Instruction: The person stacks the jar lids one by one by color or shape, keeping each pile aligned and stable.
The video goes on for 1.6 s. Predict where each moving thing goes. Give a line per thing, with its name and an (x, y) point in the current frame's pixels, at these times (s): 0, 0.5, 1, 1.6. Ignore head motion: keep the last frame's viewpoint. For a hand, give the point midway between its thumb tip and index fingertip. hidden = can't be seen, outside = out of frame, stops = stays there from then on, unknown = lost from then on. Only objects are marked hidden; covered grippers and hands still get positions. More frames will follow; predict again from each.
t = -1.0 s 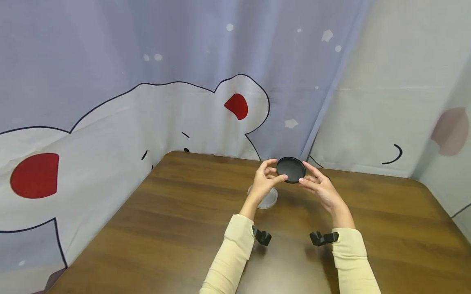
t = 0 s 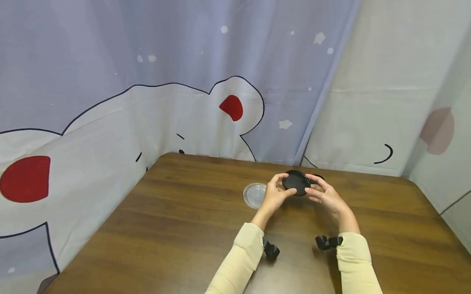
large black jar lid: (296, 183) (301, 190) (302, 197) (303, 200)
left hand: (289, 182) (293, 189) (294, 195) (294, 201)
right hand: (302, 181) (307, 185) (307, 190) (306, 194)

